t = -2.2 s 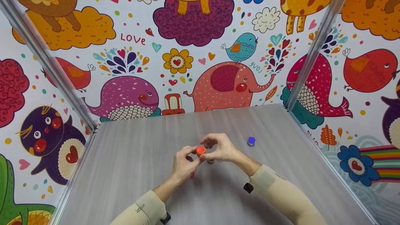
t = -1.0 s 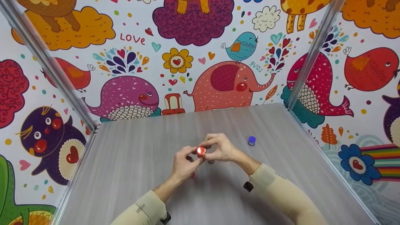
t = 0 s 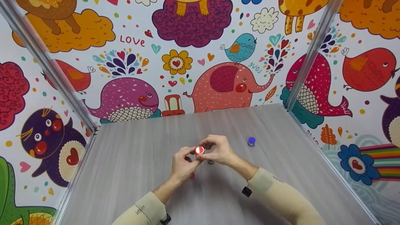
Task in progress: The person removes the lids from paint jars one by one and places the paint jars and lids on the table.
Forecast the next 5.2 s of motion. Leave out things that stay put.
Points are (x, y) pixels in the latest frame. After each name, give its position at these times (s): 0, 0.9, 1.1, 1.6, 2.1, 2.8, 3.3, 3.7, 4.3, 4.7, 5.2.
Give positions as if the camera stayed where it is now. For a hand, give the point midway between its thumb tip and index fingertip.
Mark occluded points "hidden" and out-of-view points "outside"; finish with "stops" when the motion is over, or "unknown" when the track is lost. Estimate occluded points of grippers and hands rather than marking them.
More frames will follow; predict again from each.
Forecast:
orange jar lid: (199, 150) (202, 151) (201, 150) (200, 149) (202, 149) (203, 152) (204, 153) (204, 152) (208, 151) (212, 152) (216, 153)
left hand: (203, 156) (205, 156) (205, 156) (204, 155) (204, 156) (206, 158) (208, 160) (208, 160) (207, 159) (207, 161) (208, 163)
right hand: (198, 155) (200, 155) (200, 154) (199, 150) (200, 153) (200, 156) (203, 157) (203, 157) (206, 156) (209, 156) (214, 158)

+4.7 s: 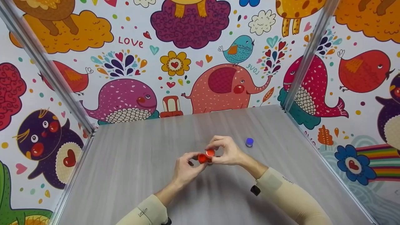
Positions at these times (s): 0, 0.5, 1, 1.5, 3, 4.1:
orange jar lid: (210, 153) (215, 154) (219, 155) (221, 158) (223, 169) (222, 170)
orange paint jar: (202, 158) (203, 160) (207, 161) (210, 164) (213, 171) (212, 171)
left hand: (206, 162) (206, 164) (209, 165) (211, 168) (214, 177) (212, 177)
right hand: (207, 157) (213, 159) (216, 159) (221, 162) (223, 173) (222, 175)

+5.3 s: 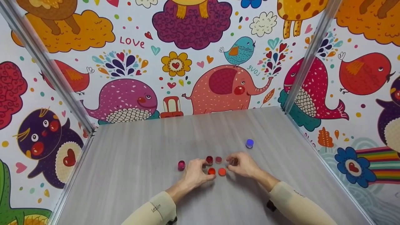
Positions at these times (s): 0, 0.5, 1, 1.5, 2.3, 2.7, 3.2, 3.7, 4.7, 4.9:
left hand: (212, 174) (214, 170) (216, 169) (220, 170) (224, 170) (228, 170) (232, 169) (234, 168) (236, 164) (236, 162)
right hand: (228, 167) (232, 162) (240, 159) (245, 159) (250, 157) (251, 155) (253, 152) (253, 151) (250, 149) (250, 149)

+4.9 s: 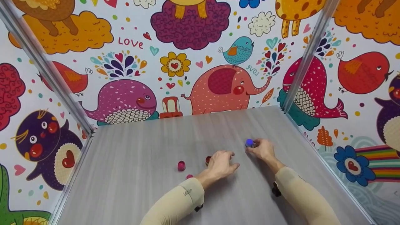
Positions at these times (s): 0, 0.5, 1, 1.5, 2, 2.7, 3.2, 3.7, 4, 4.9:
blue paint jar: (249, 146) (249, 145) (250, 145) (250, 145) (250, 146) (250, 145) (247, 145) (244, 147) (241, 148) (236, 150)
blue jar lid: (249, 142) (249, 142) (250, 141) (250, 142) (250, 143) (250, 141) (246, 142) (244, 144) (241, 144) (235, 147)
left hand: (236, 162) (238, 161) (241, 162) (240, 162) (239, 163) (241, 163) (241, 157) (239, 153) (239, 149) (237, 149)
right hand: (249, 149) (249, 148) (249, 147) (249, 148) (249, 149) (250, 148) (246, 148) (243, 150) (241, 150) (235, 153)

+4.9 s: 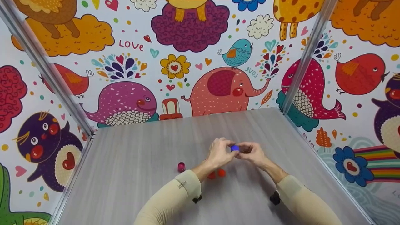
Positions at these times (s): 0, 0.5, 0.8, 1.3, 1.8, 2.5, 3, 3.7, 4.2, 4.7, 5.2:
right hand: (235, 154) (232, 155) (232, 154) (230, 151) (230, 149) (230, 153) (228, 153) stops

